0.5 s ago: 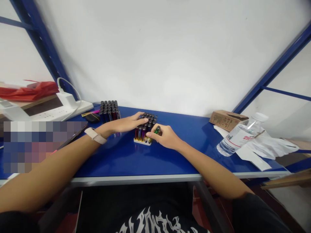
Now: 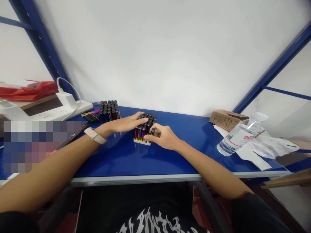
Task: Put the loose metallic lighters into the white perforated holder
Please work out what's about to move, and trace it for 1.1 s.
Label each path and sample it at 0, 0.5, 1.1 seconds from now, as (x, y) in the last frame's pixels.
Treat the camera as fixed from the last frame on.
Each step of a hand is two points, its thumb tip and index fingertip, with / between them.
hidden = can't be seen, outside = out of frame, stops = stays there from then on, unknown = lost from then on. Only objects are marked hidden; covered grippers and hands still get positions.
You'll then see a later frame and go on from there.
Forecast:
right hand: (142, 137)/(152, 136) (159, 125)/(165, 130) (147, 139)/(152, 134)

